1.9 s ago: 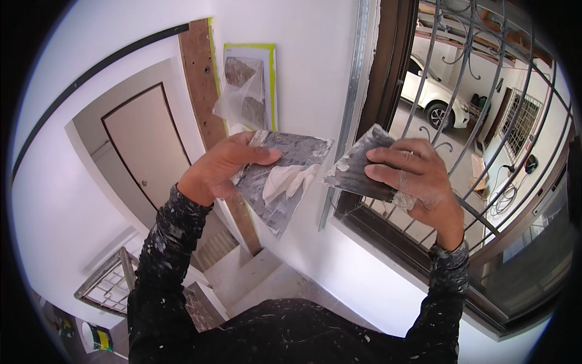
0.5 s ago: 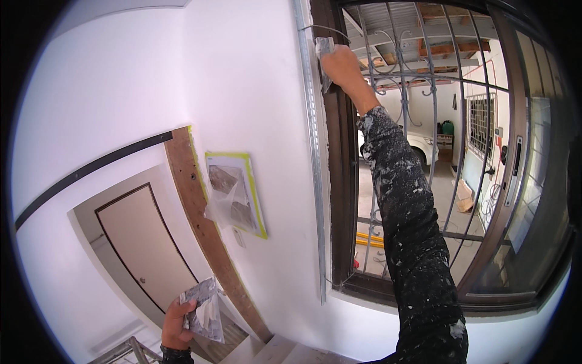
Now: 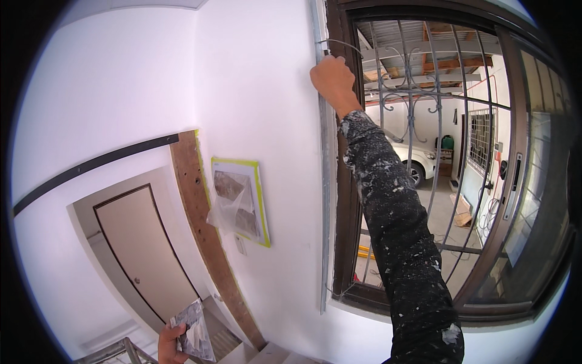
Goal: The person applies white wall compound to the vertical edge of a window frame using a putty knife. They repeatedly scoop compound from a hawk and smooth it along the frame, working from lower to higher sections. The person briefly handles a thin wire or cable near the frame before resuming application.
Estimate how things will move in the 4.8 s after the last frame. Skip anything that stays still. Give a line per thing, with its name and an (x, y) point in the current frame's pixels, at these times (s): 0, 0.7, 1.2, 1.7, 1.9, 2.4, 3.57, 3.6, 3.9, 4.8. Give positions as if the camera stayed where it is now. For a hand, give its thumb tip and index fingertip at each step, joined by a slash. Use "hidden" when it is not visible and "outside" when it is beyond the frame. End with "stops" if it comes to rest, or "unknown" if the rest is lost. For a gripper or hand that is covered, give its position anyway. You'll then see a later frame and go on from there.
wide metal scraper with a mound of white compound: (194, 332) (198, 335) (200, 338) (204, 339) (206, 338) (206, 339) (210, 345) (210, 346) (209, 344) (214, 343)
wide metal putty knife with smeared blade: (326, 56) (335, 49) (327, 55) (343, 81) (339, 56) (332, 61) (337, 57) (337, 57) (335, 61) (333, 146)
left hand: (193, 342)/(186, 319) (185, 330)/(189, 325) (193, 342)/(192, 327) (191, 336)/(195, 326) (193, 334)/(196, 326) (203, 347)/(199, 329) (200, 343)/(203, 328) (198, 343)/(201, 329) (197, 341)/(200, 328) (205, 338)/(209, 327)
right hand: (321, 67)/(326, 67) (346, 60)/(345, 54) (336, 68)/(335, 60) (349, 95)/(348, 84) (344, 67)/(345, 60) (336, 71)/(334, 60) (341, 65)/(342, 62) (340, 65)/(341, 62) (337, 70)/(335, 60) (342, 164)/(338, 142)

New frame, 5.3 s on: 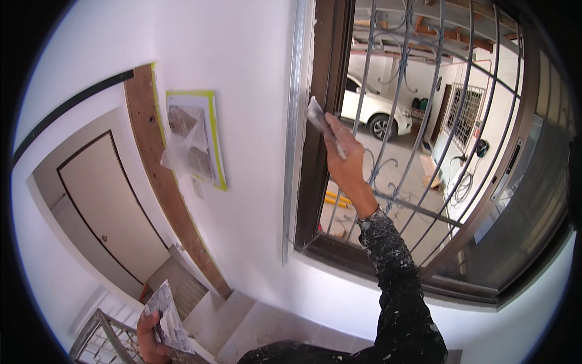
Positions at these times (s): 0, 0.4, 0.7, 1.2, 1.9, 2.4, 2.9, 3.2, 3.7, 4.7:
wide metal scraper with a mound of white compound: (167, 316) (171, 313) (165, 315) (168, 314) (179, 309) (176, 310) (212, 283) (216, 265) (229, 288) (220, 297)
wide metal putty knife with smeared blade: (323, 123) outside outside (322, 9) (301, 135) (317, 228) (257, 271) (255, 272) outside hidden
left hand: (156, 314)/(159, 297) (162, 321)/(158, 302) (166, 330)/(158, 307) (158, 310)/(160, 290) (168, 306)/(172, 285) (167, 309)/(162, 291) (199, 273)/(211, 268) (197, 260)/(210, 252) (215, 288)/(220, 275) (209, 297)/(212, 286)
right hand: (325, 137)/(326, 113) outside outside (320, 18)/(322, 6) (314, 154)/(309, 127) (314, 242)/(316, 220) (260, 287)/(252, 259) (267, 283)/(251, 264) (348, 17)/(346, 12) (325, 14)/(323, 3)

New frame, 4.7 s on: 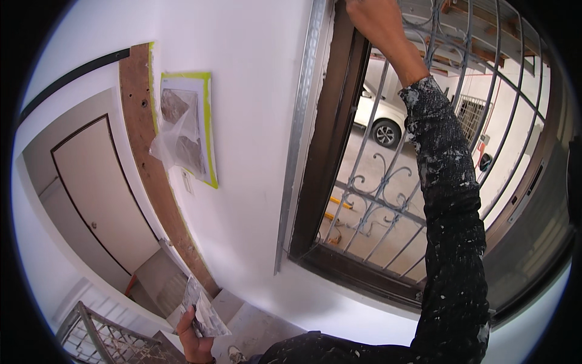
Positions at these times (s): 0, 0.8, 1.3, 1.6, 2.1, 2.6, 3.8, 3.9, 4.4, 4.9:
wide metal scraper with a mound of white compound: (202, 309) (193, 325) (190, 330) (189, 332) (203, 298) (228, 279) (147, 274) (150, 273) (160, 276) (154, 279)
wide metal putty knife with smeared blade: hidden (301, 114) (290, 162) (289, 176) (304, 273) (284, 297) (338, 142) (350, 113) outside outside
left hand: (189, 308)/(193, 296) (180, 323)/(183, 311) (176, 326)/(179, 315) (175, 329)/(179, 317) (188, 297)/(192, 284) (212, 267)/(220, 256) (135, 267)/(142, 253) (137, 267)/(145, 252) (150, 278)/(156, 261) (145, 280)/(148, 261)
right hand: outside (324, 146)/(322, 110) (307, 183)/(313, 151) (302, 196)/(311, 167) (319, 265)/(302, 251) (309, 285)/(284, 278) (332, 158)/(339, 135) (348, 122)/(353, 102) outside outside

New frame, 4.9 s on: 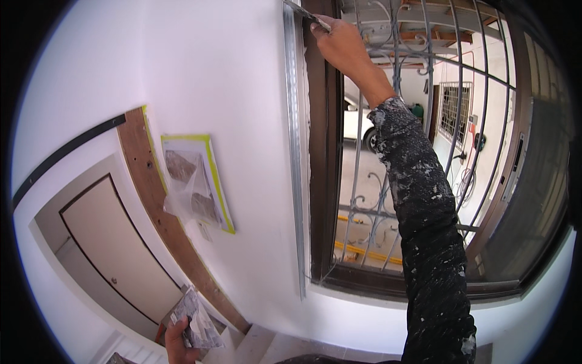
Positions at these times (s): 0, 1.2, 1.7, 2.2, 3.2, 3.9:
wide metal scraper with a mound of white compound: (195, 321) (201, 327) (230, 323) (212, 309) (191, 323) (180, 323)
wide metal putty knife with smeared blade: (306, 14) (304, 216) (308, 296) (300, 301) outside (304, 87)
left hand: (188, 323)/(187, 307) (188, 324)/(190, 310) (217, 319)/(222, 310) (201, 302)/(207, 300) (184, 327)/(189, 314) (169, 320)/(174, 310)
right hand: (312, 27)/(313, 18) (317, 230)/(315, 204) (309, 300)/(298, 277) (314, 308)/(299, 293) (318, 12)/(316, 5) (314, 109)/(314, 81)

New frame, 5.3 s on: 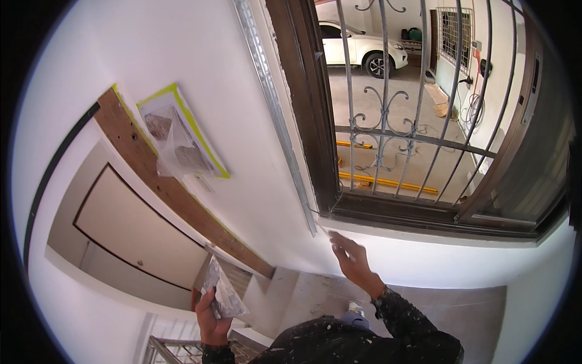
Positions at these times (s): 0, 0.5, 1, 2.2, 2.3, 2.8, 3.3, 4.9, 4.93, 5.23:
wide metal scraper with a mound of white compound: (223, 291) (243, 281) (224, 281) (210, 291) (210, 293) (207, 296) (210, 298) (200, 297) stops
wide metal putty knife with smeared blade: (329, 237) (310, 7) outside (282, 32) (284, 50) (300, 134) (313, 190) (289, 109) (291, 114) (302, 156)
left hand: (211, 291)/(215, 277) (229, 281)/(233, 270) (216, 284)/(217, 274) (201, 291)/(203, 277) (200, 292)/(203, 280) (197, 294)/(201, 285) (199, 296)/(204, 288) (191, 296)/(193, 284) stops
right hand: (336, 248)/(333, 232) (311, 26)/(310, 22) outside (288, 44)/(283, 27) (296, 64)/(288, 47) (317, 149)/(304, 121) (330, 200)/(319, 177) (304, 130)/(298, 99) (305, 137)/(299, 106) (315, 173)/(306, 144)

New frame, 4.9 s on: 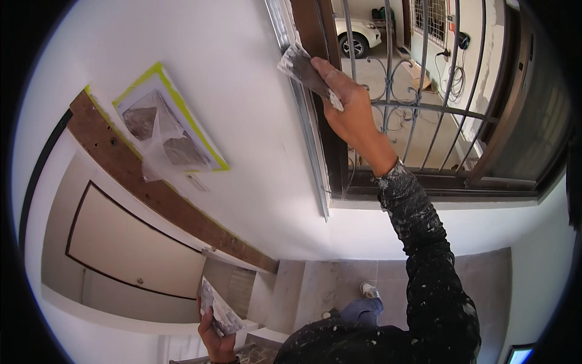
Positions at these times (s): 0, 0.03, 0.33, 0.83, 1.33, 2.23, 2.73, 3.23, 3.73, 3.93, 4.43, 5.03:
wide metal scraper with a mound of white compound: (218, 309) (218, 309) (217, 306) (229, 301) (286, 282) (306, 285) (301, 282) (291, 275) (276, 243) (265, 257) (254, 274) (249, 273)
wide metal putty knife with smeared blade: (306, 72) (307, 78) (317, 127) (345, 225) (322, 285) (341, 162) (337, 88) outside (312, 202) (345, 145) (338, 66) outside
left hand: (208, 310)/(207, 296) (208, 310)/(206, 297) (208, 306)/(208, 293) (220, 301)/(221, 290) (293, 287)/(295, 274) (295, 290)/(293, 277) (290, 288)/(289, 276) (279, 282)/(276, 261) (263, 242)/(271, 226) (247, 257)/(257, 241) (238, 273)/(244, 258) (234, 275)/(238, 263)
right hand: (323, 95)/(316, 60) (324, 103)/(317, 68) (332, 146)/(324, 112) (354, 241)/(349, 212) (337, 278)/(316, 269) (353, 164)/(359, 158) (348, 85)/(347, 86) outside (347, 212)/(305, 224) (362, 151)/(343, 136) (341, 58)/(340, 59) unknown

